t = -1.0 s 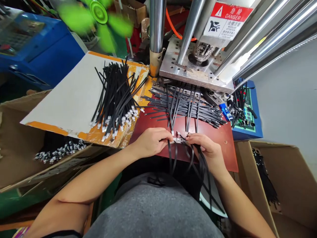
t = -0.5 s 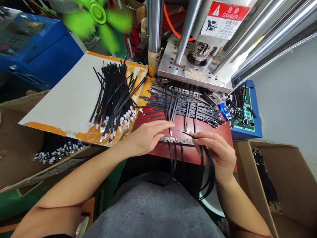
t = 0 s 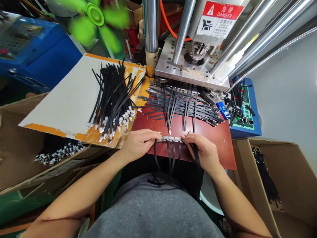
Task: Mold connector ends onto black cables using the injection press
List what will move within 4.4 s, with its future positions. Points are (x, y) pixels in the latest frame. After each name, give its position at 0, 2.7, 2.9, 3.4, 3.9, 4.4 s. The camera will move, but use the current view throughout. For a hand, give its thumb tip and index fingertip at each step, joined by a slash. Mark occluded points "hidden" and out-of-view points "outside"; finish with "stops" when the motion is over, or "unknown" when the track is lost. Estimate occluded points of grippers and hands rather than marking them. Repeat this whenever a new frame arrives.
slotted metal fixture bar: hidden hidden (185, 82) (200, 111) (198, 126) (203, 126)
set of flat black cables: (180, 108) (180, 108) (175, 116) (193, 133) (181, 138) (192, 129)
right hand: (189, 143)/(184, 143) (206, 67)/(203, 63) (208, 88)/(204, 85) (215, 122)/(214, 117) (259, 157)/(256, 156) (211, 128)/(202, 117)

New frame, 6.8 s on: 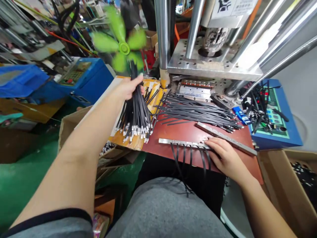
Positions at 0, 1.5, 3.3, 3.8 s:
slotted metal fixture bar: (226, 139) (226, 139) (226, 139) (218, 136)
set of flat black cables: (190, 162) (194, 114) stops
left hand: (142, 73)/(142, 82) (186, 87)/(192, 82) (152, 152)/(153, 159) (153, 127)/(162, 126)
right hand: (208, 152)/(204, 143) (207, 87)/(204, 83) (223, 171)/(222, 174) (220, 140)/(223, 134)

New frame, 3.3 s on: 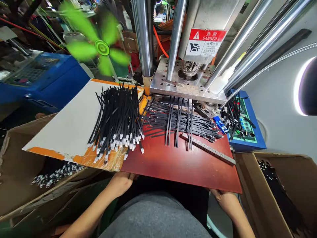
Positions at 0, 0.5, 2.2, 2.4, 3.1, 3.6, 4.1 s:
slotted metal fixture bar: (209, 149) (202, 147) (180, 160) (177, 158) (177, 159) (177, 160) (172, 160)
set of flat black cables: hidden hidden hidden (197, 184) (172, 182) (175, 181) (177, 180)
left hand: (135, 169)/(136, 177) (135, 143)/(145, 141) unknown
right hand: (208, 182)/(207, 184) (205, 152)/(207, 145) unknown

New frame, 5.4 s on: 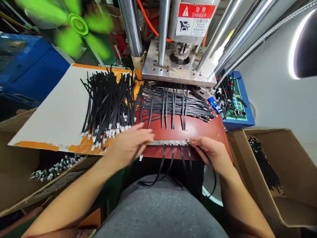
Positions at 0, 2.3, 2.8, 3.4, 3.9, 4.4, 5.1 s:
slotted metal fixture bar: hidden hidden hidden (176, 83) (189, 129) stops
set of flat black cables: (172, 108) (172, 108) (172, 108) (173, 111) (179, 122) (170, 121) (165, 119)
set of flat black cables: (178, 162) (174, 156) stops
right hand: (199, 146)/(194, 147) (193, 65)/(192, 62) (192, 65)/(190, 61) (197, 83)/(196, 79) (214, 134)/(209, 133) (214, 135)/(210, 132) (216, 136)/(212, 130)

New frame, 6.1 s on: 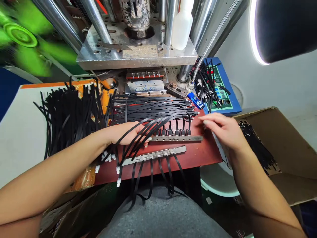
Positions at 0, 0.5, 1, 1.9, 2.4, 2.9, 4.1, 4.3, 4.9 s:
slotted metal fixture bar: (174, 139) (156, 136) (174, 135) (169, 133) (173, 135) stops
set of flat black cables: (151, 126) (174, 160) (167, 157) hidden hidden hidden hidden hidden hidden
set of flat black cables: (157, 175) (157, 175) (157, 175) (157, 175) (156, 115) (151, 114) (151, 107) (149, 114) (149, 114)
left hand: (151, 141)/(147, 146) (145, 140)/(153, 134) (150, 137)/(151, 134) (130, 156)/(129, 147) unknown
right hand: (203, 121)/(197, 121) (160, 140)/(163, 142) unknown

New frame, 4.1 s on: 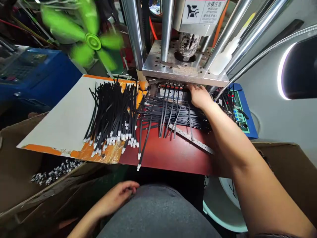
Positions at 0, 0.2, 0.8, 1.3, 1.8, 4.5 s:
slotted metal fixture bar: (191, 139) (191, 139) (191, 139) (191, 139) (188, 147) (176, 150)
left hand: (135, 191)/(141, 186) (138, 171)/(140, 171) (135, 164)/(131, 171) (137, 173)/(138, 173) (145, 170)/(148, 158) unknown
right hand: (192, 95)/(188, 84) (194, 135)/(183, 126) (205, 172)/(203, 173) (201, 178)/(199, 179) (197, 153)/(197, 147) (194, 154)/(187, 150)

